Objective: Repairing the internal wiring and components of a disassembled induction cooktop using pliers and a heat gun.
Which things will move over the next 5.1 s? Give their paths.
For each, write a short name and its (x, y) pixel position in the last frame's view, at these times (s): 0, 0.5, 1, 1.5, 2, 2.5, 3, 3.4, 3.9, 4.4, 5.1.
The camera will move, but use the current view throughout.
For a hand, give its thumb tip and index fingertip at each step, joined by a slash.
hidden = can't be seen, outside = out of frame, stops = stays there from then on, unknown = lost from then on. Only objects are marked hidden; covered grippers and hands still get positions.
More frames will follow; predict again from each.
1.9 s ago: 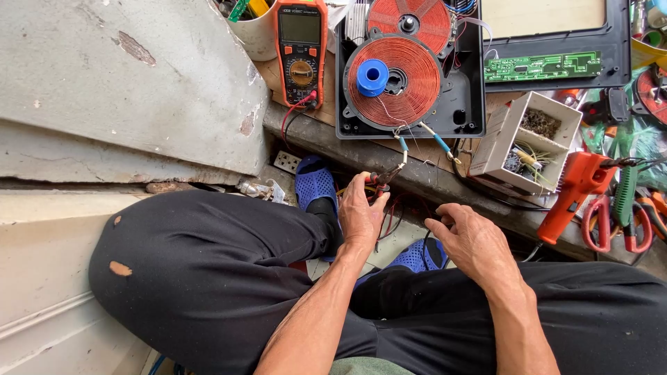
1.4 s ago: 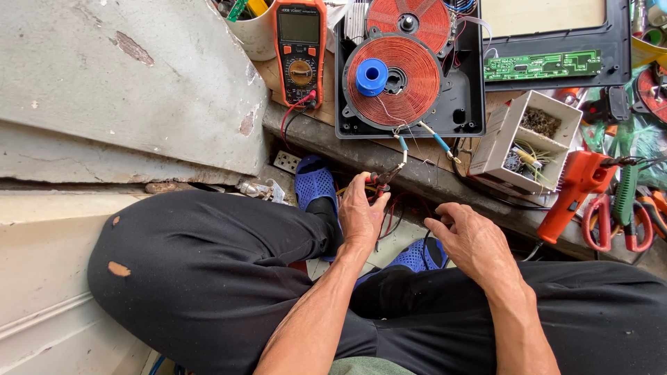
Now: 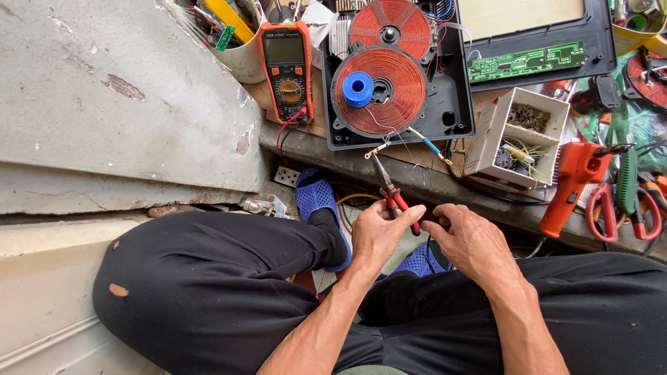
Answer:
red-handled needle-nose pliers: (394, 196) (393, 195) (394, 196) (393, 196) (396, 198) (399, 206) (394, 204) (393, 205) (387, 209) (364, 191) (369, 199)
orange soldering gun: (576, 175) (576, 175) (576, 175) (576, 175) (576, 175) (576, 175) (576, 175) (576, 175) (575, 182) outside (467, 209)
blue-sleeved coil lead with ring terminal: (379, 148) (376, 149) (376, 149) (373, 151) (378, 151) (395, 152) (405, 150) (408, 155) (401, 159) (378, 152) (381, 150)
left hand: (423, 213)/(401, 210) (428, 210)/(410, 211) (429, 210)/(412, 214) (427, 206)/(413, 211) (426, 208)/(416, 216) (397, 203)/(422, 215) (376, 195)/(416, 209) (373, 201)/(414, 216) (366, 206)/(409, 219) (350, 179)/(385, 195) (348, 191)/(393, 203)
right hand: (426, 226)/(436, 217) (427, 226)/(436, 216) (429, 228)/(435, 217) (421, 210)/(423, 206) (415, 178)/(401, 184) (411, 191)/(392, 199) (473, 187)/(461, 185) (613, 193)/(575, 211) (548, 202)/(532, 200) (654, 240)/(655, 221) (437, 231)/(441, 203)

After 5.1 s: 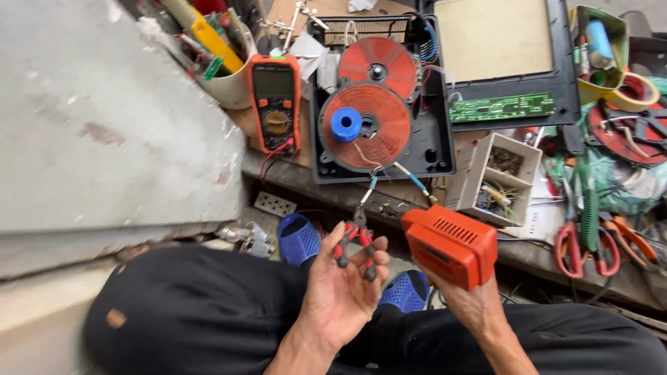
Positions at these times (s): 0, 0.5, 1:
orange soldering gun: (450, 247) (606, 199) (579, 186)
blue-sleeved coil lead with ring terminal: (370, 187) (386, 184) (383, 184)
right hand: (421, 266)/(425, 237) (551, 211)/(559, 202) (532, 201)/(534, 202)

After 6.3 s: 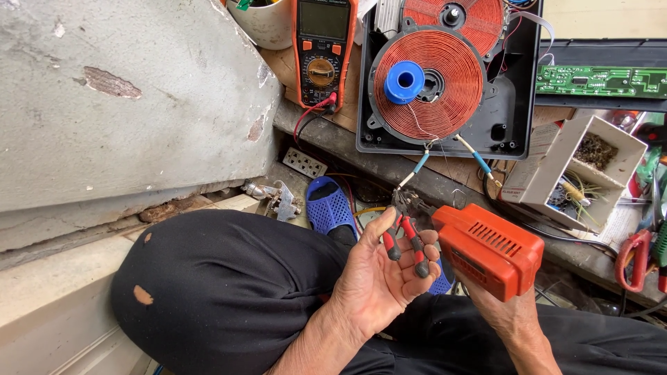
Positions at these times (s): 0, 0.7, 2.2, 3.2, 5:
red-handled needle-nose pliers: (403, 227) (404, 227) (394, 222) (383, 204) (393, 226)
orange soldering gun: (487, 250) (492, 249) outside (661, 239) (641, 234)
blue-sleeved coil lead with ring terminal: (418, 167) (421, 166) (428, 177) (407, 162) (394, 173)
left hand: (383, 211)/(427, 235) (385, 211)/(429, 237) (377, 208)/(417, 231) (375, 185)/(406, 208) (401, 235)/(424, 244)
right hand: outside/(460, 355) (455, 285)/(464, 254) outside/(649, 263) (608, 252)/(613, 261) unknown

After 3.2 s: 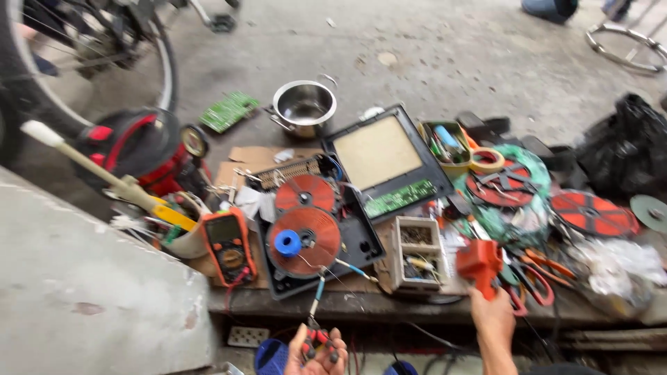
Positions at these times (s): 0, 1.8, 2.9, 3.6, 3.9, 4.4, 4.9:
red-handled needle-nose pliers: (316, 337) (324, 351) (325, 339) (345, 332) (356, 320) (365, 313) (369, 311)
orange soldering gun: (480, 264) (465, 262) stops
blue-sleeved coil lead with ring terminal: (318, 294) (306, 306) (305, 296) (320, 291) (319, 295) (322, 294) (326, 295)
left hand: (302, 325)/(336, 331) (334, 355)/(355, 353) (334, 342)/(341, 349) (325, 331)/(316, 333) (307, 333)/(310, 330) (313, 329)/(314, 327) (317, 298)/(314, 298)

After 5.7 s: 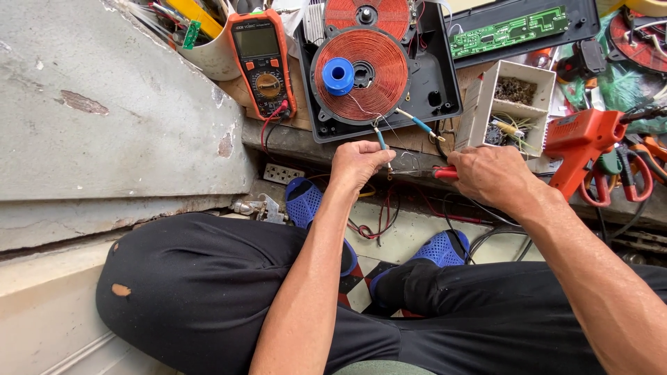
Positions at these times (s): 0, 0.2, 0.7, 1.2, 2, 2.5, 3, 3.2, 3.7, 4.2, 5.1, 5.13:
red-handled needle-nose pliers: (438, 173) (439, 174) (425, 216) (397, 205) (398, 199) (399, 198) (398, 199) (398, 200) (409, 196) (409, 191) (388, 203) (387, 203)
left hand: (393, 157)/(385, 150) (393, 155)/(386, 148) (392, 147)/(390, 144) (403, 148)/(391, 145) (407, 147)/(394, 144) (407, 147)/(394, 144) (407, 147)/(394, 145) (407, 147)/(394, 145) (406, 144)/(397, 142) (428, 207)/(421, 203) (401, 203)/(415, 216) (403, 205)/(418, 215)
right hand: (455, 177)/(458, 171) (459, 178)/(458, 168) (415, 226)/(402, 234) (386, 211)/(375, 215) (389, 197)/(376, 208) (390, 195)/(376, 206) (391, 195)/(376, 204) (392, 197)/(378, 206) (387, 204)/(395, 213) (398, 211)/(426, 181) (385, 251)/(404, 227) (384, 250)/(403, 227)

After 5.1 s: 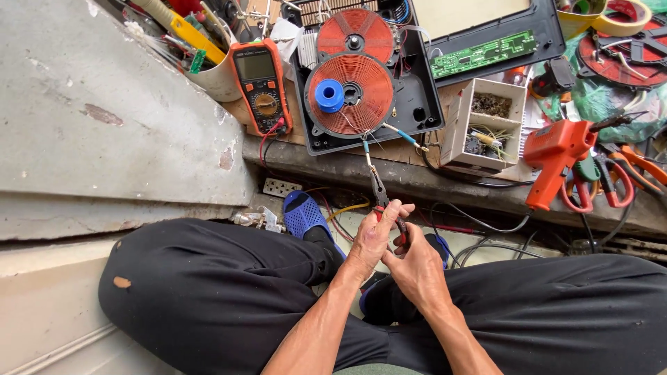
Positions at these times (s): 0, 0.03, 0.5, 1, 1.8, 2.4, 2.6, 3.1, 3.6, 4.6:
red-handled needle-nose pliers: (384, 206) (383, 206) (374, 210) (373, 209) (379, 211) (372, 215) (369, 217) (370, 220) (373, 216) (373, 207)
orange soldering gun: (558, 152) (558, 152) (558, 152) (558, 152) (567, 150) (654, 149) (599, 121) (572, 118) (563, 119) (475, 199)
left hand: (395, 205)/(410, 219) (397, 206)/(412, 217) (395, 216)/(403, 228) (393, 217)/(396, 233) (395, 219)/(398, 236) (385, 217)/(390, 233) (383, 221)/(387, 238) (384, 225)/(388, 242) (386, 220)/(392, 238) (388, 213)/(395, 232)
right hand: (381, 253)/(400, 230) (380, 252)/(399, 231) (409, 227)/(409, 220) (515, 171)/(506, 176) (542, 160)/(539, 171) (589, 157)/(584, 150) (556, 150)/(562, 151) (537, 144)/(540, 147) (531, 148)/(535, 150) (436, 212)/(443, 203)

